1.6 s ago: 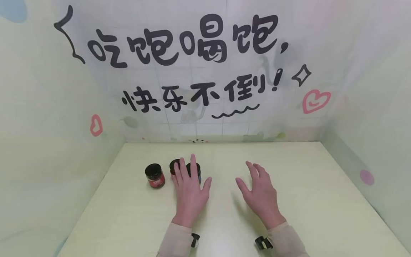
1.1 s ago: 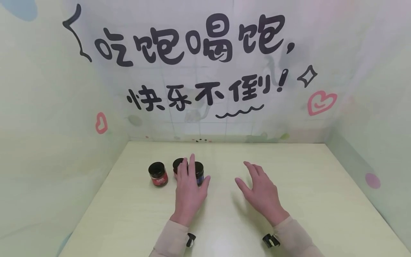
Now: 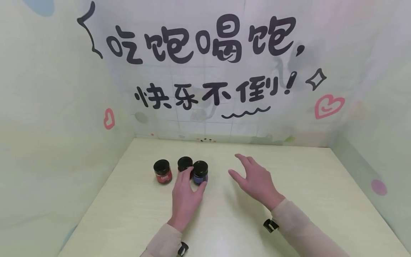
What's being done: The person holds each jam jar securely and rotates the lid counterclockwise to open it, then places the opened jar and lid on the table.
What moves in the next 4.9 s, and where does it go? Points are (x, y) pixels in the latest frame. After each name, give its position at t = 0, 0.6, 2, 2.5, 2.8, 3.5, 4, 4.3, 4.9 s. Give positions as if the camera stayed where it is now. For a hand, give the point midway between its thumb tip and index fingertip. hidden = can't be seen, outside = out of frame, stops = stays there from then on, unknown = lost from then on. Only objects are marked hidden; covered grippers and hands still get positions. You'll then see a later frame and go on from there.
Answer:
blue-labeled jam jar: (200, 173) (200, 173) (201, 174) (201, 174) (202, 174) (210, 174) (211, 172) stops
black lid of the blue-labeled jar: (200, 168) (200, 168) (200, 168) (202, 168) (203, 167) (209, 165) (210, 163) (212, 160) (214, 157)
left hand: (194, 174) (191, 176) (193, 176) (196, 176) (198, 176) (205, 175) (205, 171) (205, 170) (207, 166)
right hand: (227, 163) (217, 164) (201, 164) (200, 167) (201, 167) (205, 164) (208, 162) (210, 160) (213, 158)

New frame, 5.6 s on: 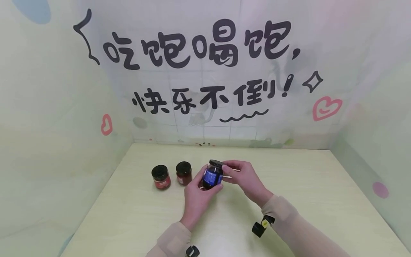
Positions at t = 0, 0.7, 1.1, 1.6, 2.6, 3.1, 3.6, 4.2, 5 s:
blue-labeled jam jar: (213, 176) (214, 179) (218, 184) (221, 189) (222, 194) (224, 193) stops
black lid of the blue-labeled jar: (216, 163) (220, 168) (225, 174) (229, 178) (233, 181) hidden hidden hidden hidden
left hand: (208, 174) (210, 180) (214, 185) (219, 189) (220, 195) (222, 193) (222, 192) stops
right hand: (215, 165) (219, 167) (222, 170) (223, 173) (221, 181) (223, 179) (222, 178) stops

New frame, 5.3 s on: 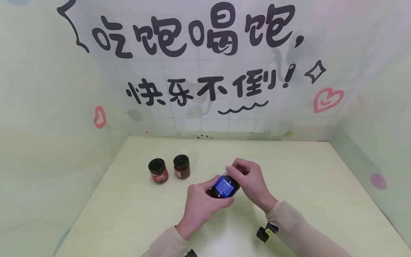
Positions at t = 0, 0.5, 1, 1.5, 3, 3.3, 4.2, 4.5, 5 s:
blue-labeled jam jar: (225, 186) (224, 187) (222, 187) (221, 187) (222, 190) (221, 191) (219, 190) stops
black lid of the blue-labeled jar: hidden (238, 173) (234, 174) (233, 175) (233, 178) (232, 178) (229, 178) stops
right hand: (223, 172) (222, 172) (221, 171) (222, 170) (223, 175) (221, 176) (217, 177) stops

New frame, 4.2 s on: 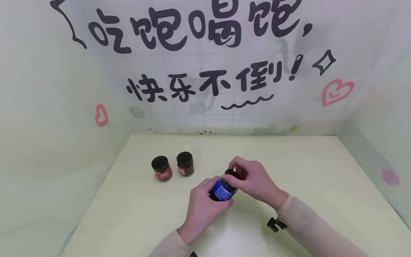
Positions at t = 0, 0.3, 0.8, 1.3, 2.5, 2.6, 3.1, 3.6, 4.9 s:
black lid of the blue-labeled jar: (233, 176) (233, 176) (232, 176) (231, 177) (232, 177) (232, 178) (233, 178) (234, 180) (241, 183)
right hand: (221, 176) (220, 177) (220, 176) (222, 172) (221, 179) (221, 179) (223, 180) (224, 183) (232, 186)

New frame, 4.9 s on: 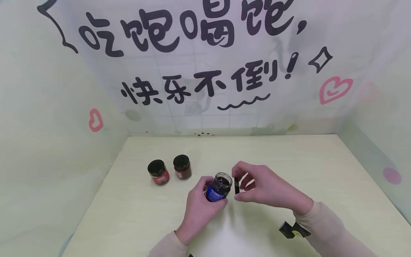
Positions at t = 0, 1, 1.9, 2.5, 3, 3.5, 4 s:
blue-labeled jam jar: (218, 188) (215, 170) (217, 160) stops
black lid of the blue-labeled jar: (237, 186) (269, 206) (312, 215) (331, 221) (344, 226) (345, 227) (347, 231)
left hand: (216, 190) (213, 171) (214, 161) (213, 161) (213, 159) stops
right hand: (228, 188) (267, 213) (302, 211) (322, 222) (335, 227) (336, 227) (324, 211)

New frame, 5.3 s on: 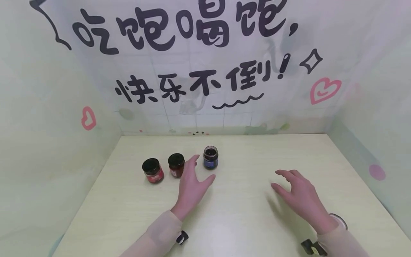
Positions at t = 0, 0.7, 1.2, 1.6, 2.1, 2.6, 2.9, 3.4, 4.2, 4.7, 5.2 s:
dark red jam jar with black lid: (177, 165) (177, 165) (177, 165) (177, 165) (177, 165) (176, 165) (176, 165) (176, 164) (178, 166) (180, 170) (184, 173)
left hand: (201, 164) (187, 172) (177, 174) (172, 171) (169, 166) (172, 165) (173, 164) (174, 167) (175, 170) (178, 174) (181, 175)
right hand: (268, 177) (254, 174) (248, 170) (242, 169) (233, 166) (225, 165) (222, 165) (219, 164) (214, 165) (212, 164) (210, 163)

